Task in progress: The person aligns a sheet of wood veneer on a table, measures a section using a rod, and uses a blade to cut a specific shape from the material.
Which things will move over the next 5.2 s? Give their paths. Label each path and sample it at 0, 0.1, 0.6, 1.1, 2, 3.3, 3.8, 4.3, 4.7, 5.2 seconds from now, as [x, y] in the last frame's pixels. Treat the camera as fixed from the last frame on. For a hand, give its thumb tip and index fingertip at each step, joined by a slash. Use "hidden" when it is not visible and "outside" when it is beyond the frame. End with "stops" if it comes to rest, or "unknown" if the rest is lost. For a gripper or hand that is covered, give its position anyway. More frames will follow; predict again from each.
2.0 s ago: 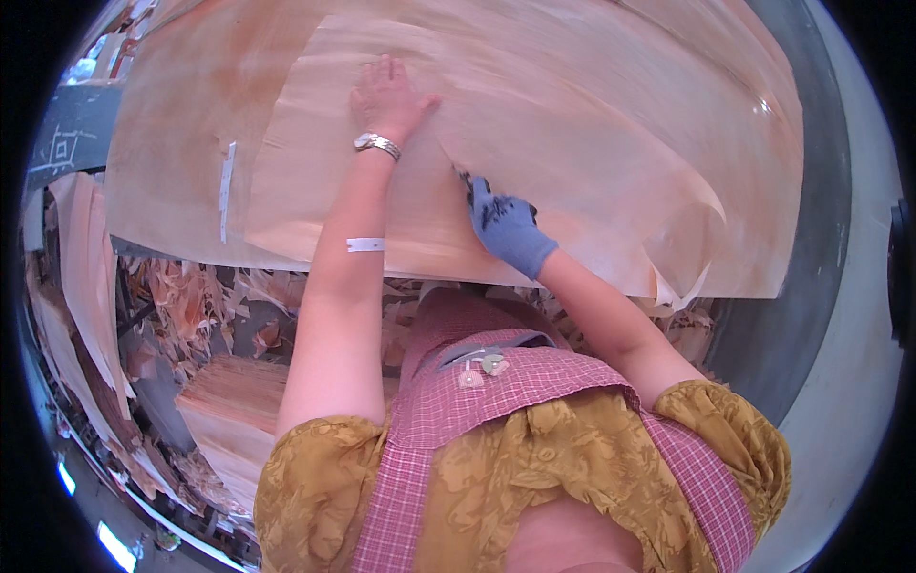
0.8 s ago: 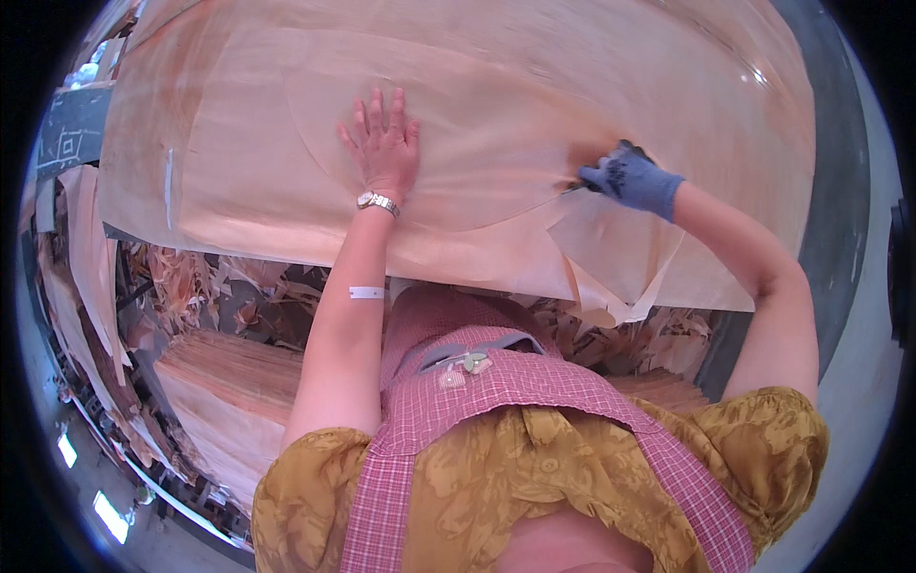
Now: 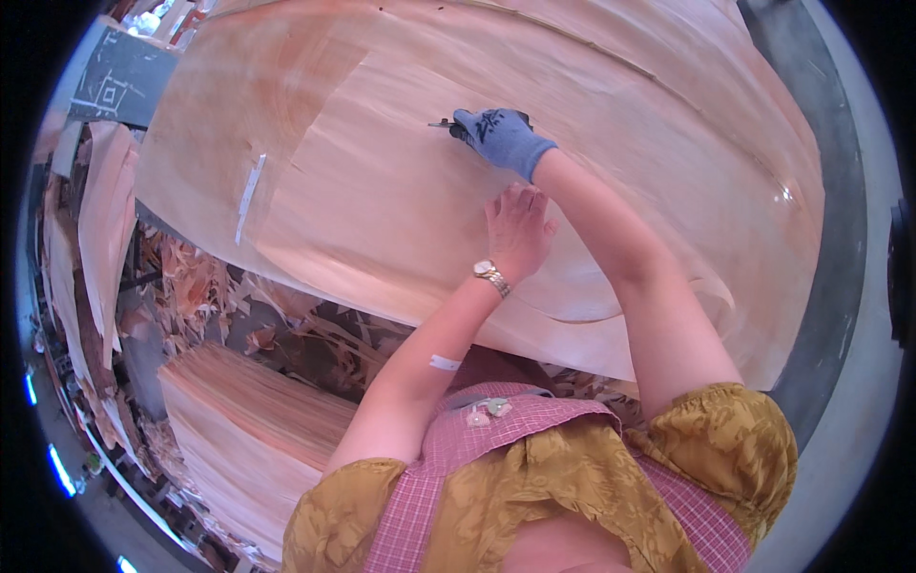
small utility knife: [451, 126] [449, 130] [555, 157] [670, 246] [651, 390] [632, 228] [506, 270] [509, 299] [579, 158] [566, 156]
long veneer offcut: [408, 265] [408, 265] [408, 265] [408, 265] [492, 315] [450, 300] stops
leaf-shaped veneer patch: hidden hidden hidden [567, 246] [565, 254] [549, 229] [538, 227] [549, 231] stops
white tape strip: [445, 364] [408, 354] [384, 288] [426, 278] [428, 270] [401, 298] [476, 321] [470, 337] [539, 144] [520, 141]
left hand: [551, 224]/[540, 197] [518, 199]/[502, 177] [489, 165]/[503, 106] [529, 199]/[542, 137] [528, 196]/[544, 121] [481, 180]/[494, 164] [485, 165]/[485, 160] [508, 181]/[498, 173] [515, 181]/[516, 155] [519, 174]/[526, 151]
right hand: [464, 135]/[472, 130] [462, 134]/[469, 126] [565, 166]/[570, 161] [674, 258]/[677, 251] [658, 394]/[663, 384] [633, 238]/[635, 238] [490, 313]/[478, 292] [514, 334]/[514, 325] [554, 168]/[547, 173] [560, 172]/[570, 177]

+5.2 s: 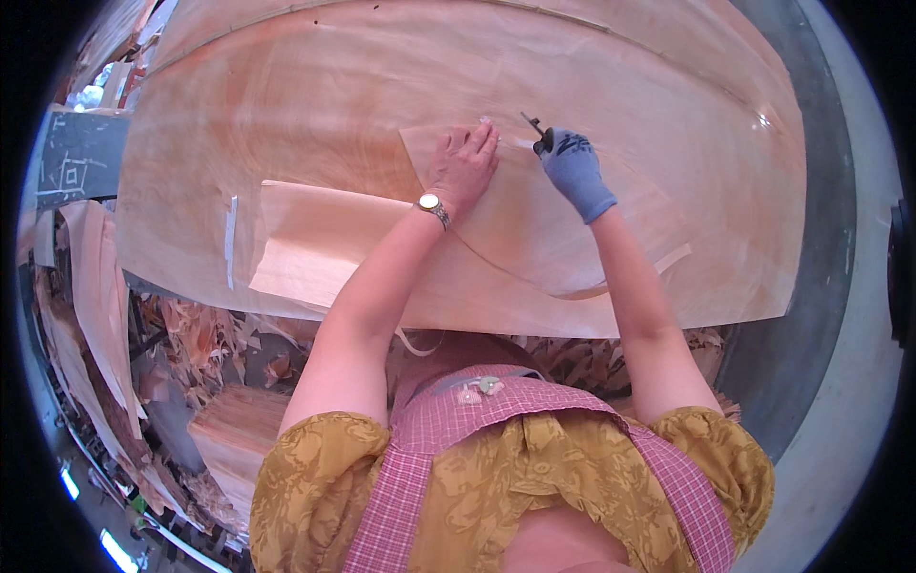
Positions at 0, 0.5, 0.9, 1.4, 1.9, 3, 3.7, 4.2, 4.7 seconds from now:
small utility knife: [537, 127] [439, 150] [501, 145] [661, 175] [673, 198] [586, 260] [597, 288] [435, 340] hidden
long veneer offcut: [451, 286] [451, 286] [451, 286] [451, 286] [451, 286] [451, 286] [458, 276] [438, 243] [333, 295]
left hand: [492, 155]/[495, 132] [431, 199]/[417, 172] [433, 193]/[418, 171] [625, 185]/[647, 164] [621, 189]/[637, 177] [548, 321]/[551, 292] [476, 322]/[497, 256] [380, 214]/[388, 200] [341, 354]/[343, 328]
right hand: [534, 145]/[545, 147] [428, 177]/[436, 180] [503, 166]/[509, 163] [648, 177]/[645, 180] [661, 207]/[661, 210] [575, 274]/[573, 275] [580, 292]/[602, 287] [432, 337]/[444, 334] [402, 367]/[401, 339]

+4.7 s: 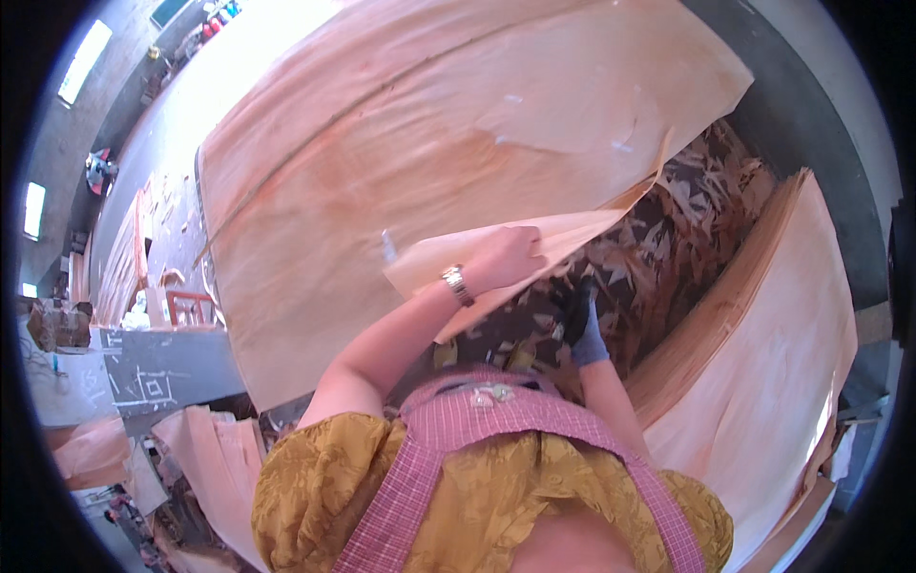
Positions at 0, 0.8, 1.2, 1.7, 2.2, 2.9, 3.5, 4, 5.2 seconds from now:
small utility knife: hidden hidden [379, 214] [299, 160] [313, 148] [381, 184] [435, 203] [445, 203] [497, 359]
long veneer offcut: [501, 262] [613, 352] [581, 322] stops
bamboo rod: [394, 82] [394, 82] [394, 82] [359, 128] [393, 106] [468, 161] [473, 185] [472, 182] [514, 68]
large veneer sheet: [343, 50] [343, 50] [343, 50] [343, 50] [275, 119] [363, 153] [385, 184] [379, 184] [487, 83]
left hand: [543, 263]/[530, 253] [285, 386]/[280, 402] [293, 388]/[300, 394] [270, 339]/[241, 334] [231, 274]/[232, 284] [237, 330]/[242, 334] [237, 432]/[234, 437] [419, 328]/[381, 283] [347, 275]/[287, 94]
right hand: [585, 279]/[567, 272] [623, 310]/[642, 304] [383, 215]/[379, 203] [306, 153]/[301, 149] [314, 137]/[299, 135] [383, 174]/[365, 164] [442, 187]/[422, 180] [450, 190]/[433, 181] [502, 367]/[500, 345]

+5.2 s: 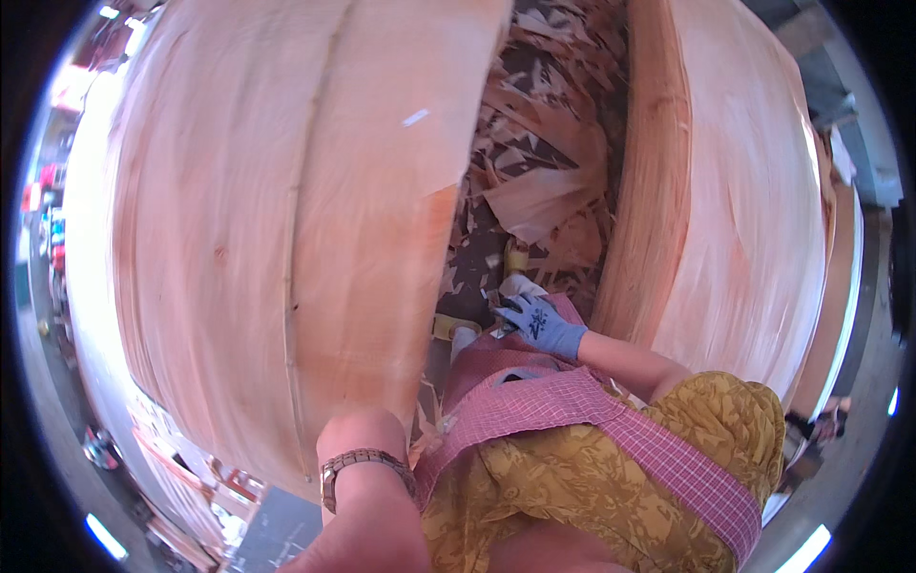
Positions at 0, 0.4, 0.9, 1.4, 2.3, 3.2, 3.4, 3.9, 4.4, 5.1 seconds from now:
small utility knife: [502, 324] [533, 262] [542, 241] [570, 140] hidden outside outside outside [264, 21] [231, 217]
small veneer scrap: hidden hidden hidden hidden [504, 41] outside outside hidden [198, 40] [187, 249]
right hand: [512, 327]/[495, 310] [551, 276]/[544, 255] [550, 237]/[548, 227] [573, 142]/[573, 138] [506, 80]/[504, 83] outside outside outside [279, 42]/[278, 40] [243, 211]/[240, 204]

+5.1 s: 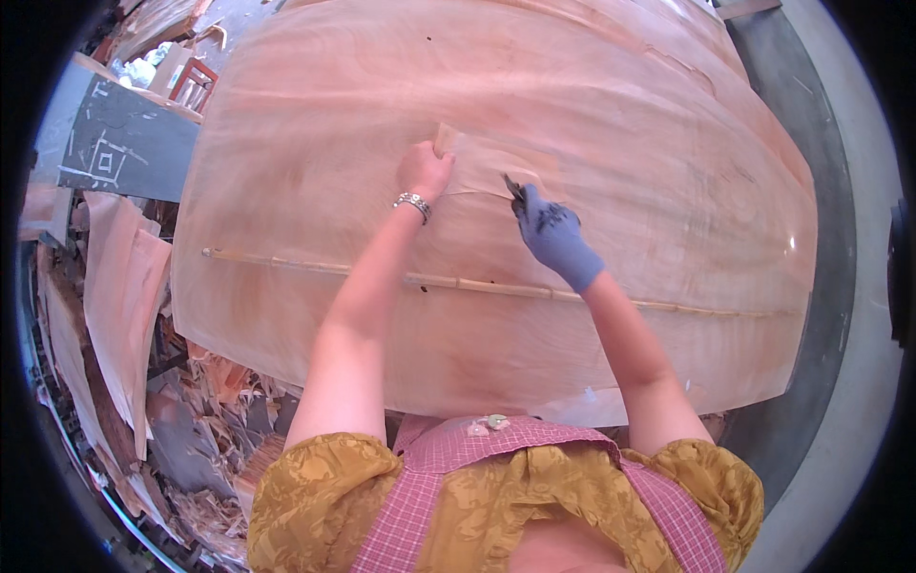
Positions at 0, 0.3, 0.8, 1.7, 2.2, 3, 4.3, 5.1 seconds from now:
small utility knife: [512, 188] [467, 163] [546, 196] [537, 191] [530, 160] [513, 132] hidden [156, 200]
small veneer scrap: [498, 168] [491, 161] [491, 161] [491, 161] [498, 172] [284, 427] hidden hidden
left hand: [451, 157]/[437, 161] [454, 152]/[446, 143] [475, 166]/[455, 146] [477, 168]/[452, 138] [476, 165]/[444, 124] [272, 443]/[249, 417] unknown
right hand: [519, 208]/[526, 201] [482, 185]/[484, 173] [561, 203]/[558, 196] [553, 211]/[551, 199] [538, 174]/[542, 169] [508, 143]/[502, 131] unknown

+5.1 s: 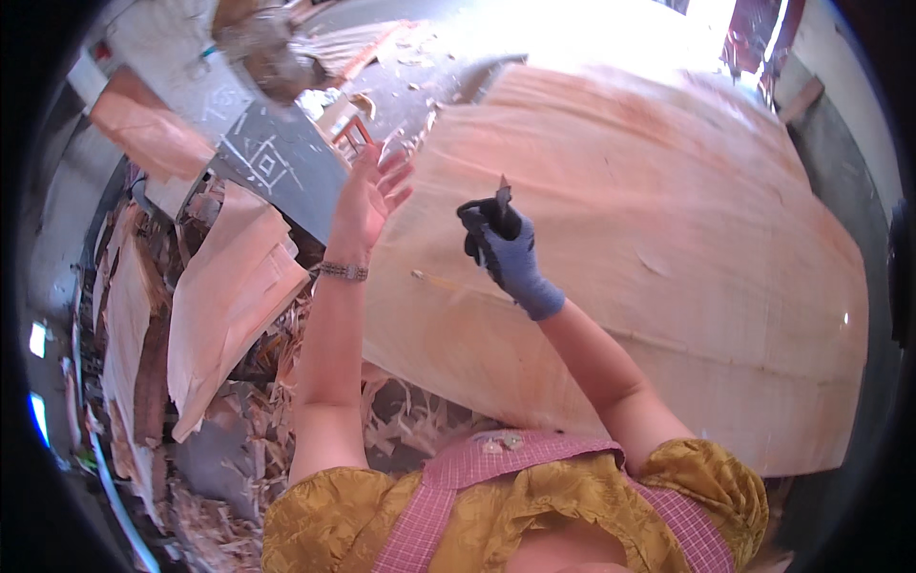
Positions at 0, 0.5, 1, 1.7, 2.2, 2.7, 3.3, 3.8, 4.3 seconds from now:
small utility knife: [504, 198] [648, 281] [652, 279] [681, 282] [733, 398] [769, 424] [600, 544] [470, 429] [387, 433]
bamboo rod: [608, 332] [608, 332] [608, 332] [608, 332] [608, 332] [608, 332] [608, 332] [652, 358] [611, 431]
white tape strip: [539, 208] [630, 277] [637, 261] [638, 251] stops
left hand: [369, 150]/[398, 154] [624, 263]/[613, 269] [625, 235]/[621, 230] [652, 284]/[665, 268] [653, 294]/[666, 278] [653, 290]/[666, 276] [538, 298]/[550, 270] [457, 327]/[464, 321] [429, 400]/[445, 400]
right hand: [467, 221]/[465, 212] [627, 287]/[629, 277] [640, 279]/[634, 285] [672, 286]/[665, 293] [731, 397]/[732, 395] [761, 422]/[765, 437] [598, 540]/[600, 543] [470, 439]/[475, 432] [385, 418]/[392, 405]

